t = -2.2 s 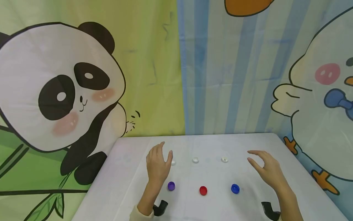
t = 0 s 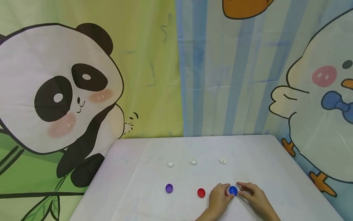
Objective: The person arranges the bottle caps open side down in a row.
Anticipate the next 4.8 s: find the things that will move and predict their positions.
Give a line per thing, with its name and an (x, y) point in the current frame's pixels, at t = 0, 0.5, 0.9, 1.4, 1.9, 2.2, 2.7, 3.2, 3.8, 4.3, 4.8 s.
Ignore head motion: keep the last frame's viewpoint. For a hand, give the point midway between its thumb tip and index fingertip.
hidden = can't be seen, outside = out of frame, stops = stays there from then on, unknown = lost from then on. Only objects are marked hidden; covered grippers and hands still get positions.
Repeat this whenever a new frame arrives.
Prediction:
blue bottle cap: (233, 191) (233, 191) (233, 191) (233, 189) (227, 181) (222, 178) (215, 177) (210, 175) stops
left hand: (232, 191) (233, 191) (233, 192) (232, 189) (226, 183) (221, 179) (214, 178) (208, 177) stops
right hand: (236, 188) (235, 191) (235, 191) (235, 188) (229, 182) (224, 178) (217, 178) (212, 176) (211, 177) stops

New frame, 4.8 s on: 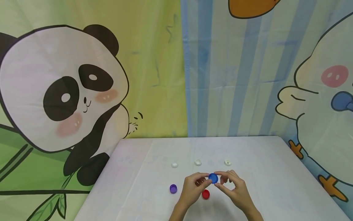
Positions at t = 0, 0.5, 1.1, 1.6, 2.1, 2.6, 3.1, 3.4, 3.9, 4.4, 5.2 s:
blue bottle cap: (213, 179) (212, 179) (212, 179) (212, 176) (212, 177) (214, 181) (214, 179) (214, 178) (215, 178) (223, 178) (234, 188)
left hand: (210, 180) (210, 181) (210, 181) (208, 178) (208, 178) (211, 182) (211, 181) (210, 180) (212, 180) (221, 180) (232, 189)
right hand: (215, 180) (214, 180) (214, 181) (213, 180) (214, 181) (215, 182) (216, 181) (215, 181) (216, 181) (225, 180) (235, 189)

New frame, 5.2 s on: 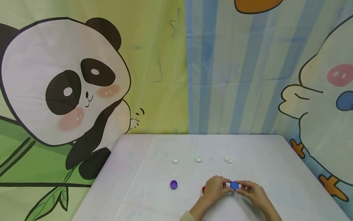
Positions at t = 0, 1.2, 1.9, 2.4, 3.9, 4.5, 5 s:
left hand: (232, 187) (233, 191) (233, 191) (234, 189) (199, 183) (201, 191) (204, 193)
right hand: (235, 187) (236, 192) (236, 192) (236, 192) (209, 186) (206, 192) (207, 193)

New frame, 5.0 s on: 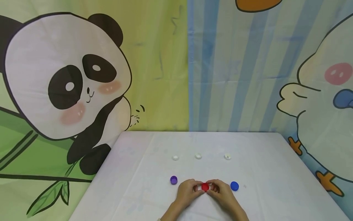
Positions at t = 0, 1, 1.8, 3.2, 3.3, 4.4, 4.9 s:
red bottle cap: (205, 187) (206, 174) (209, 170) (209, 172) (209, 172) (209, 175) (210, 176)
left hand: (203, 188) (205, 176) (206, 172) (205, 173) (206, 172) (206, 177) (207, 177)
right hand: (206, 188) (207, 176) (210, 171) (210, 174) (210, 173) (211, 177) (211, 176)

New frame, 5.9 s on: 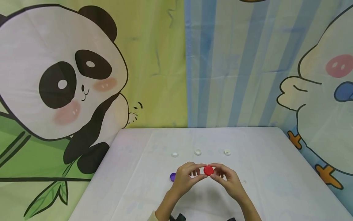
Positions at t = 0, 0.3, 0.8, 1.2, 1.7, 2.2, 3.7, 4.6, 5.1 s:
red bottle cap: (208, 171) (208, 171) (205, 172) (203, 175) (203, 179) stops
left hand: (206, 173) (205, 173) (202, 174) (200, 177) (200, 180) (200, 181) (168, 176) (170, 178) (173, 174)
right hand: (209, 172) (209, 172) (206, 173) (202, 177) (202, 180) (202, 180) (175, 175) (174, 178) (176, 174)

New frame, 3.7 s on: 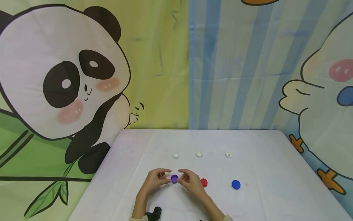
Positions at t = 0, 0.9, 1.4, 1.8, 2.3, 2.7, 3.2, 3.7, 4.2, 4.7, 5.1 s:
purple bottle cap: (174, 179) (174, 179) (178, 174) (186, 168) (197, 167) (201, 168) (204, 167) (204, 169) (206, 168) (209, 172) (209, 173)
left hand: (169, 177) (171, 180) (174, 176) (182, 170) (192, 168) (196, 169) (198, 165) (200, 170) (202, 170) (205, 173) (205, 174)
right hand: (177, 177) (175, 180) (177, 176) (186, 170) (197, 169) (202, 170) (205, 171) (205, 171) (206, 172) stops

